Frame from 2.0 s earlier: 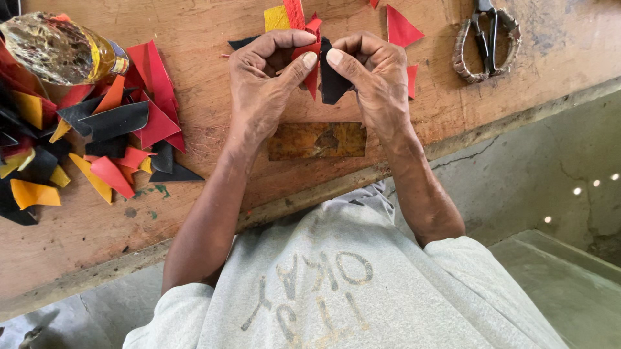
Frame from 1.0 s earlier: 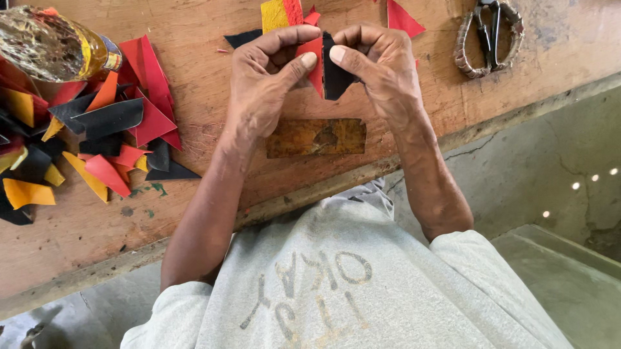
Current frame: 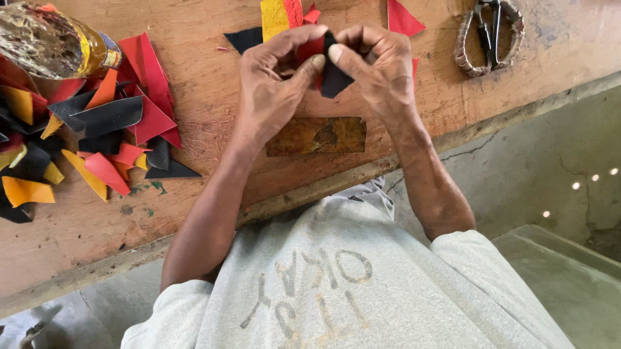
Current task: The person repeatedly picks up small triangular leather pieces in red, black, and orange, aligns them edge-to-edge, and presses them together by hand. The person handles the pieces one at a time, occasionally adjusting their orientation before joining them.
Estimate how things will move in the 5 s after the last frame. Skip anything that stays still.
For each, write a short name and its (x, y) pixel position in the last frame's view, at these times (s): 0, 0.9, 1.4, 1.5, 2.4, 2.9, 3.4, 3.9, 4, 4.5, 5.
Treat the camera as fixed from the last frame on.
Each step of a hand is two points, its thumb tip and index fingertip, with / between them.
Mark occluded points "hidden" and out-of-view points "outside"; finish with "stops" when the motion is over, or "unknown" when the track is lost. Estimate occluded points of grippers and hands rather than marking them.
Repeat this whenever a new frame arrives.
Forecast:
red triangular leather piece: (311, 52) (312, 50) (313, 45) (310, 41) (306, 34) (306, 32) (308, 29) (312, 27) (310, 27) (317, 28) (314, 35)
black triangular leather piece: (335, 70) (334, 59) (334, 53) (336, 47) (332, 42) (333, 40) (334, 39) (339, 37) (337, 37) stops
left hand: (320, 61)/(319, 35) (315, 56)/(314, 31) (314, 58)/(311, 21) (314, 54)/(310, 18) (314, 57)/(305, 16) (316, 61)/(305, 12) (312, 55)/(301, 14) (314, 59)/(307, 30) (314, 58)/(310, 32) (316, 61)/(311, 36) (321, 61)/(316, 51)
right hand: (333, 48)/(334, 46) (333, 62)/(333, 50) (335, 56)/(332, 40) (335, 69)/(331, 42) (327, 74)/(326, 36) (328, 70)/(326, 35) (324, 68)/(330, 47) (332, 62)/(334, 50) (330, 64)/(333, 52) (333, 63)/(328, 57) (330, 57)/(326, 64)

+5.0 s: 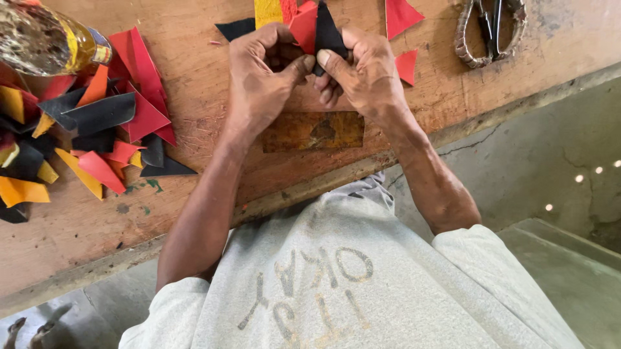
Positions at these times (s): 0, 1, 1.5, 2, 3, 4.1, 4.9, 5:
red triangular leather piece: (305, 29) (308, 50) (325, 59) (339, 46) (336, 50) (338, 46) (344, 47) (345, 44)
black triangular leather piece: (328, 36) (330, 64) (347, 62) (356, 51) (351, 59) (353, 59) (362, 66) (362, 62)
left hand: (313, 56)/(308, 46) (313, 54)/(310, 44) (310, 65)/(308, 40) (313, 74)/(330, 48) (319, 67)/(327, 62) (344, 73)/(328, 55) (343, 77)/(339, 56) (342, 76)/(341, 57)
right hand: (321, 51)/(318, 59) (324, 47)/(319, 54) (331, 66)/(343, 38) (341, 56)/(362, 34) (371, 84)/(345, 57) (362, 54)/(362, 40) (347, 53)/(365, 26) (347, 48)/(364, 26)

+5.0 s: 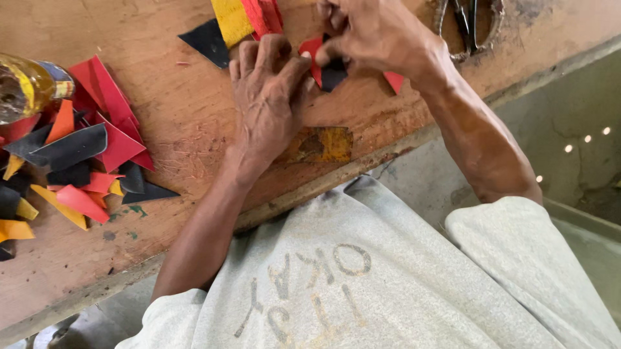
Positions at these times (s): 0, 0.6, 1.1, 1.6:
left hand: (314, 85)/(310, 66) (302, 80)/(307, 60) (290, 76)/(300, 51) (291, 75)/(300, 51)
right hand: (316, 55)/(331, 31) (313, 49)/(329, 24) (313, 68)/(329, 32) (312, 47)/(334, 15)

